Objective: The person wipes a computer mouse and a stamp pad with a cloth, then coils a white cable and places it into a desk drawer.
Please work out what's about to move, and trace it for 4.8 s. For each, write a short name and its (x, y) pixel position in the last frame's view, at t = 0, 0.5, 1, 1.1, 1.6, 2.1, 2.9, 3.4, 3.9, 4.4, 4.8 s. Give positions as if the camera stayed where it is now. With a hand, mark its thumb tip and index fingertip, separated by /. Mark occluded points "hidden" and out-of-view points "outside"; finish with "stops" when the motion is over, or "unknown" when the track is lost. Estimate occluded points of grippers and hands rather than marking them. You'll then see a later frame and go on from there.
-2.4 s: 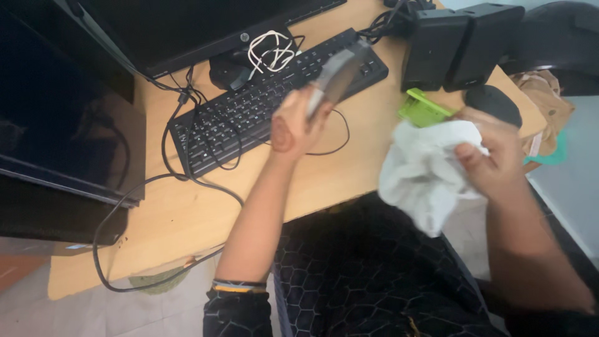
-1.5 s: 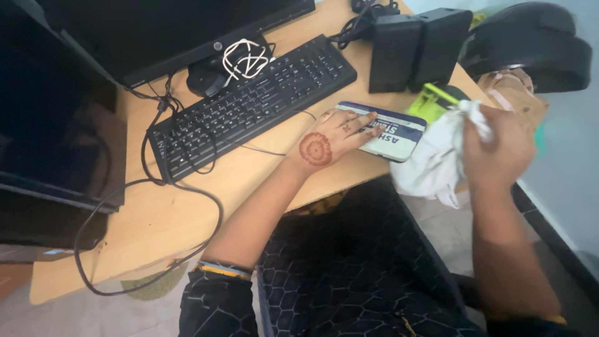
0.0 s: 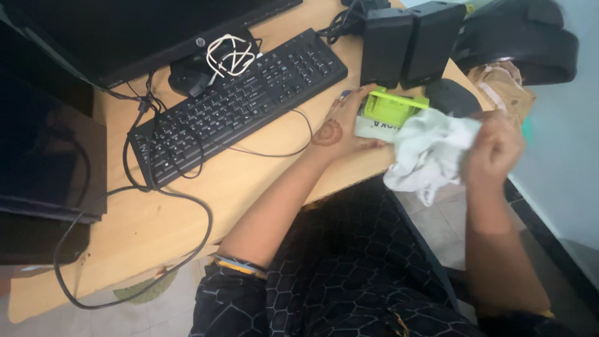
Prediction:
blue and white stamp pad: (379, 122) (407, 118) (410, 114) (400, 127) stops
white cloth: (431, 153) (480, 163) (480, 163) (480, 163) (338, 126) (305, 130) (305, 144) (297, 142) (267, 158) (221, 176) (221, 176)
black computer mouse: (454, 97) (469, 93) (453, 97) stops
white cable: (229, 57) (229, 57) (229, 57) (229, 57) (229, 57) (229, 57) (229, 57) (229, 57) (229, 57) (221, 64) (216, 64)
left hand: (383, 148)/(374, 83) (410, 136)/(394, 90) (421, 134)/(384, 71) (419, 146)/(380, 74) (300, 86)/(292, 72) (273, 78)/(266, 79) (312, 111)/(299, 118) (310, 109)/(297, 117) (264, 79)/(264, 83) (195, 89)/(192, 70) (191, 81)/(169, 54)
right hand: (475, 118)/(469, 123) (465, 120)/(485, 94) (472, 118)/(495, 77) (492, 128)/(516, 76) (319, 95)/(325, 67) (292, 75)/(285, 58) (366, 26)/outside (388, 26)/outside (282, 144)/(249, 71) (211, 43)/(213, 35) (205, 66)/(211, 57)

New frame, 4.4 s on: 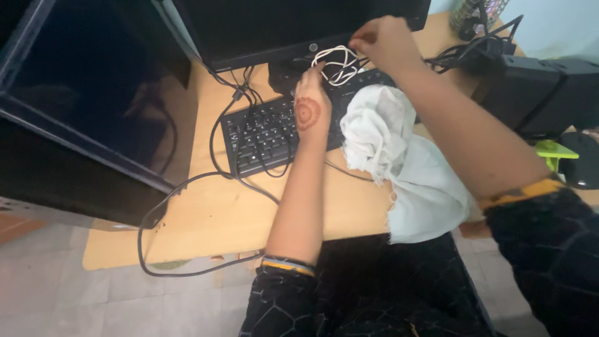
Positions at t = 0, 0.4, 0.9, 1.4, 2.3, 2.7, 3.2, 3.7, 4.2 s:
white cable: (337, 65) (337, 63) (378, 139) (322, 100) (323, 130) (307, 130) (338, 120) (362, 122) (341, 139)
left hand: (317, 81)/(321, 63) (326, 74)/(320, 44) (375, 111)/(377, 111) (291, 72)/(299, 73) (303, 107)/(312, 100) (258, 98)/(265, 96) (323, 100)/(319, 75) (367, 123)/(360, 122) (355, 118)/(336, 116)
right hand: (351, 44)/(354, 36) (341, 63)/(348, 57) (402, 111)/(388, 112) (365, 146)/(340, 126) (360, 96)/(360, 115) (370, 124)/(366, 126) (375, 90)/(372, 109) (376, 82)/(372, 69) (354, 109)/(350, 131)

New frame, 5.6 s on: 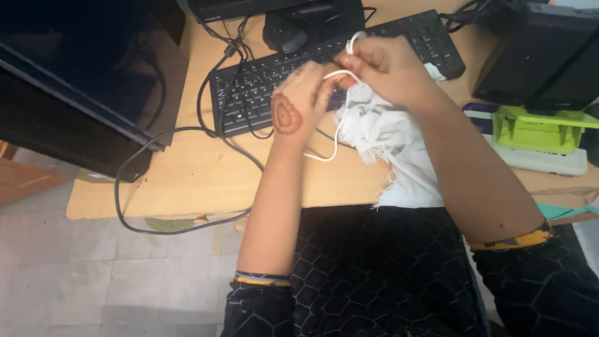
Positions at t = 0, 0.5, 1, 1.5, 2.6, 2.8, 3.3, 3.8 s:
white cable: (342, 84) (330, 91) (369, 39) (342, 82) (388, 10) (356, 47) (355, 64) (354, 60)
left hand: (337, 80)/(335, 71) (323, 76)/(319, 71) (342, 86)/(349, 75) (329, 81)/(327, 69) (357, 89)/(346, 91) (342, 80)/(327, 77) (330, 77)/(324, 75) (352, 85)/(329, 83)
right hand: (348, 61)/(342, 63) (347, 75)/(354, 98) (390, 14)/outside (343, 70)/(342, 85) outside (379, 47)/(344, 49) (394, 27)/(346, 75) (384, 32)/(342, 64)

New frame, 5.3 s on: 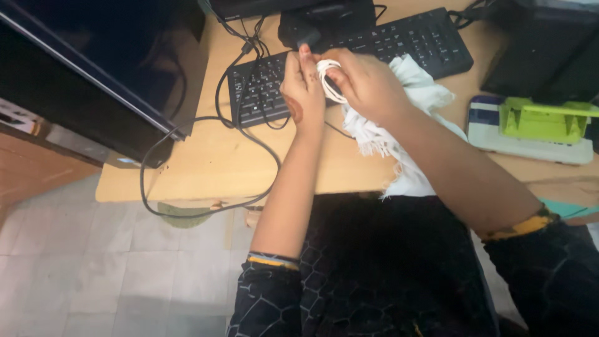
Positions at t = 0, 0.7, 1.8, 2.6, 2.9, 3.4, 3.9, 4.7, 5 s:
white cable: (330, 81) (296, 198) (270, 222) (259, 254) (283, 220) (288, 214) (257, 203) (230, 201) (208, 202)
wooden desk drawer: hidden (228, 204) (227, 198) (210, 219) stops
thick black cable: (209, 167) (209, 167) (209, 167) (209, 167) (209, 167) (209, 167) (250, 166) (286, 156) (286, 156)
left hand: (306, 48)/(314, 60) (268, 178)/(255, 161) (251, 202)/(241, 199) (221, 240)/(220, 233) (229, 212)/(226, 203) (220, 200)/(224, 186) (251, 170)/(250, 160) (226, 225)/(185, 221) (219, 215)/(179, 207)
right hand: (328, 73)/(326, 57) (287, 192)/(278, 179) (268, 213)/(262, 210) (256, 243)/(244, 237) (273, 204)/(264, 205) (280, 202)/(273, 203) (256, 191)/(255, 186) (255, 216)/(244, 201) (237, 226)/(230, 201)

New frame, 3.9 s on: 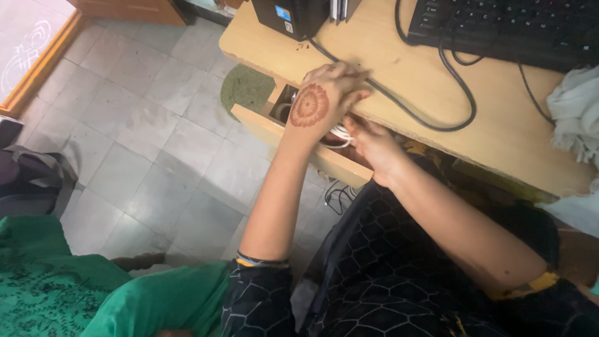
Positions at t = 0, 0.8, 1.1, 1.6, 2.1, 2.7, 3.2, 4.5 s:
white cable: (339, 136) (321, 122) (302, 114) (302, 114) hidden hidden hidden hidden
wooden desk drawer: (301, 136) (301, 136) (299, 129) (291, 128) (293, 107) hidden hidden hidden
thick black cable: (388, 89) (393, 95) (393, 95) (393, 95) (393, 95) (393, 95) (391, 69) (433, 109)
left hand: (364, 96)/(368, 83) (310, 147)/(270, 125) (307, 132)/(268, 107) (280, 126)/(239, 116) (285, 111)/(255, 92) (304, 77)/(260, 75) (403, 109)/(387, 70) outside
right hand: (348, 122)/(343, 116) (345, 149)/(339, 128) (326, 153)/(326, 123) (327, 171)/(306, 142) (340, 136)/(325, 105) (351, 126)/(344, 90) (465, 92)/(467, 84) (589, 76)/(586, 53)

